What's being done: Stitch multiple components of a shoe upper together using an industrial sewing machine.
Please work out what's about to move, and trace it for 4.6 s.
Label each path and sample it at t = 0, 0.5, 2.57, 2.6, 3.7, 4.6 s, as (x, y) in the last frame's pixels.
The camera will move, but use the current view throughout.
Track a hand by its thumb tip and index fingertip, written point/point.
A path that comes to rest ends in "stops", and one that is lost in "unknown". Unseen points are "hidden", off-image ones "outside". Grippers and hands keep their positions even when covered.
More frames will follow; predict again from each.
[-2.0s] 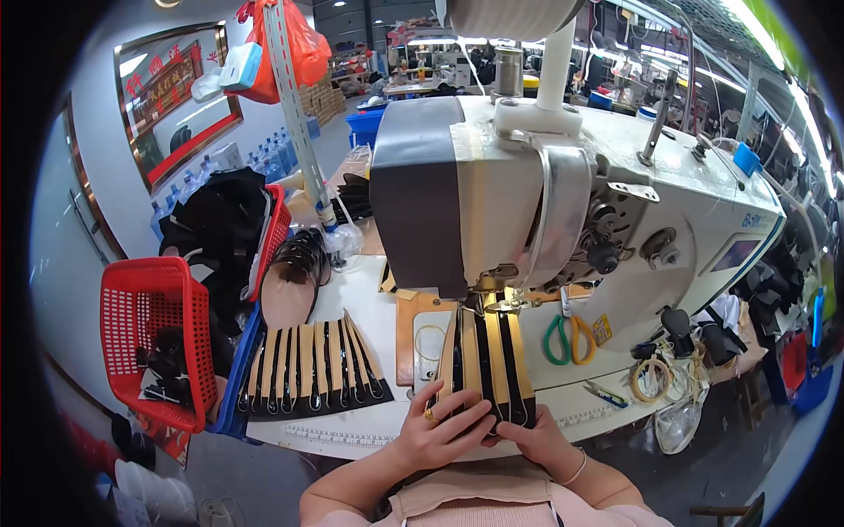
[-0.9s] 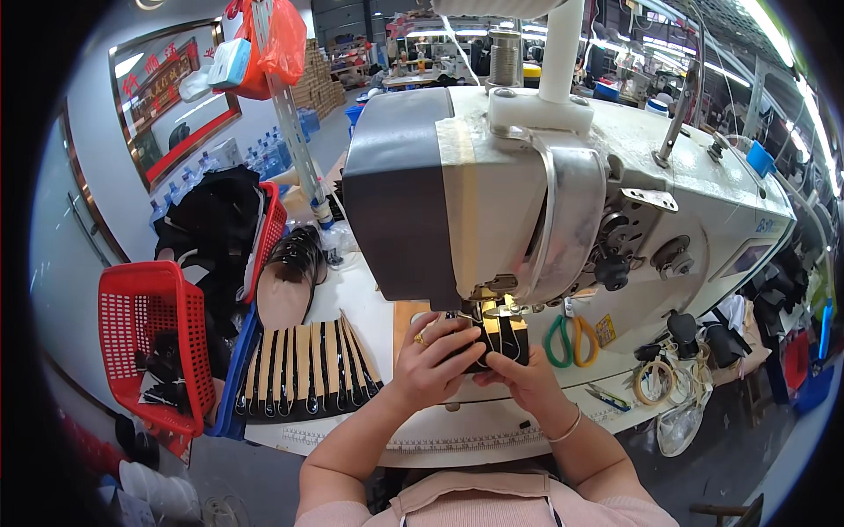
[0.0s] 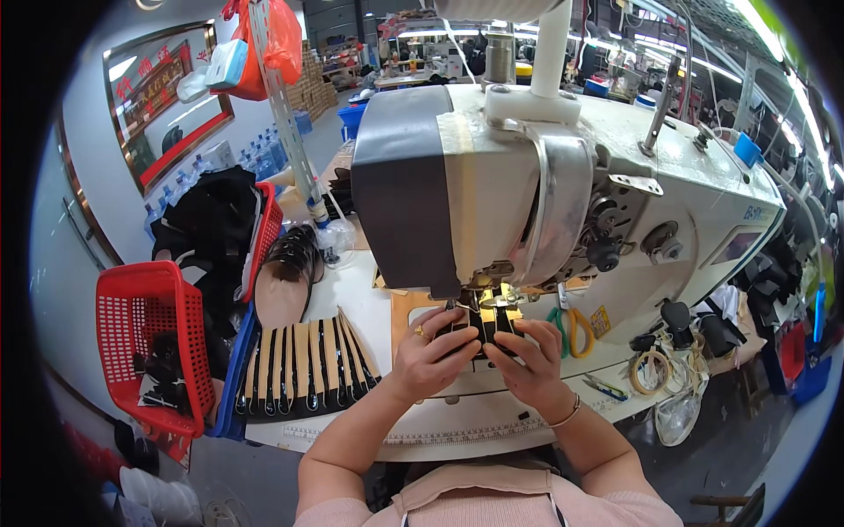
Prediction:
black and tan striped shoe upper: (487, 320) (485, 312) (483, 311) (483, 311) (475, 309) (460, 313)
left hand: (467, 350)/(477, 343) (460, 341)/(475, 329) (451, 327)/(467, 319) (452, 327)/(468, 318) (452, 326)/(464, 315) (466, 336)/(469, 317)
right hand: (502, 355)/(492, 349) (498, 340)/(490, 334) (493, 337)/(486, 320) (493, 337)/(487, 320) (500, 333)/(493, 310) (495, 342)/(495, 321)

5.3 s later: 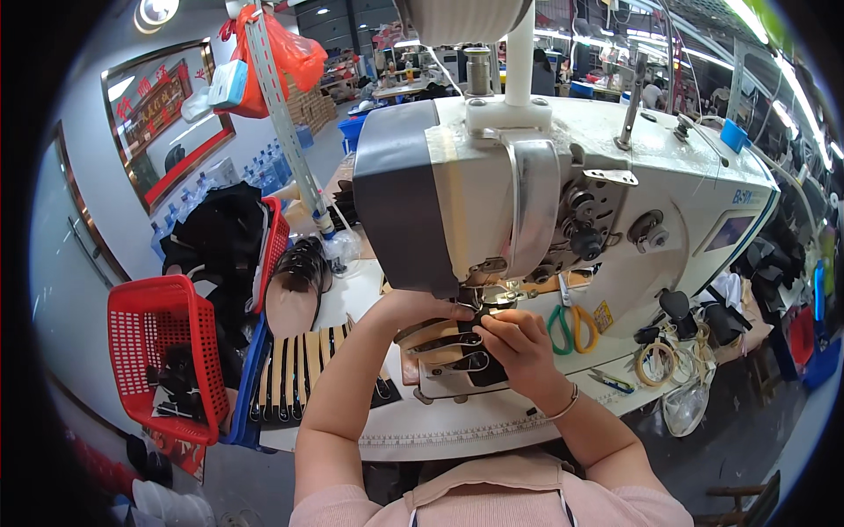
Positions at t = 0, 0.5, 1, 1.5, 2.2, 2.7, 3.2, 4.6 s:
black and tan striped shoe upper: (451, 345) (458, 344) (455, 344) (468, 344) (475, 353) (477, 354) (480, 346) (498, 338)
left hand: (469, 317)/(465, 289) (468, 320)/(463, 287) (472, 320)/(462, 284) (464, 316)/(464, 311) (471, 327)/(467, 320) (474, 322)/(466, 314) (479, 339)/(470, 325) (477, 372)/(475, 363)
right hand: (492, 347)/(483, 328) (536, 300)/(535, 292) (490, 353)/(494, 331) (505, 341)/(506, 320) (506, 330)/(506, 313) (508, 320)/(504, 302) (541, 294)/(552, 283) (546, 339)/(539, 332)

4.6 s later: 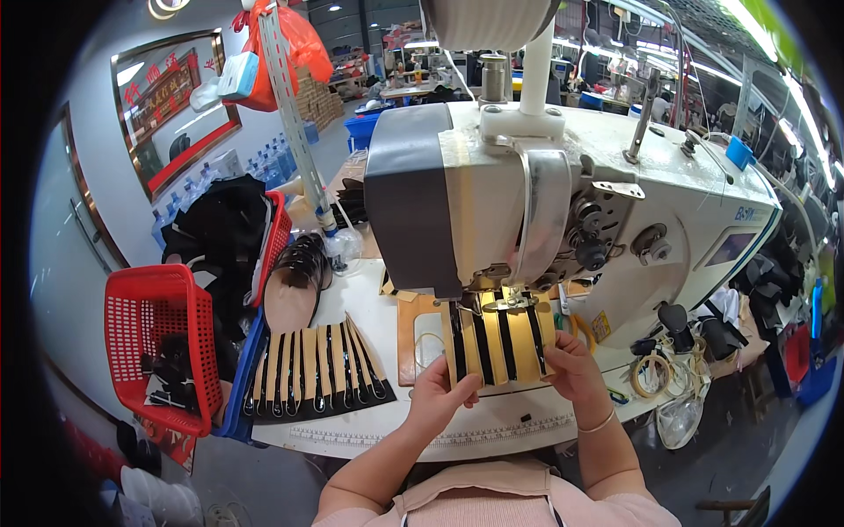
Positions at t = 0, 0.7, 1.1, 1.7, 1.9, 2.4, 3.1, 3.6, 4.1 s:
black and tan striped shoe upper: (498, 343) (491, 306) (459, 306) (479, 379) (489, 383) (496, 380) (487, 365) (497, 371) (495, 348)
left hand: (476, 375)/(474, 367) (462, 309)/(459, 305) (438, 280)/(444, 278) (438, 327)/(461, 330) (467, 334)/(469, 325) (478, 318)/(476, 314) (483, 381)/(453, 351) (488, 405)/(483, 383) (481, 391)/(471, 368)
right hand: (546, 346)/(539, 338) (537, 297)/(536, 291) (528, 321)/(521, 329) (507, 341)/(499, 335) (516, 333)/(503, 331) (515, 315)/(504, 312) (514, 382)/(508, 373) (526, 413)/(522, 400) (515, 422)/(514, 418)

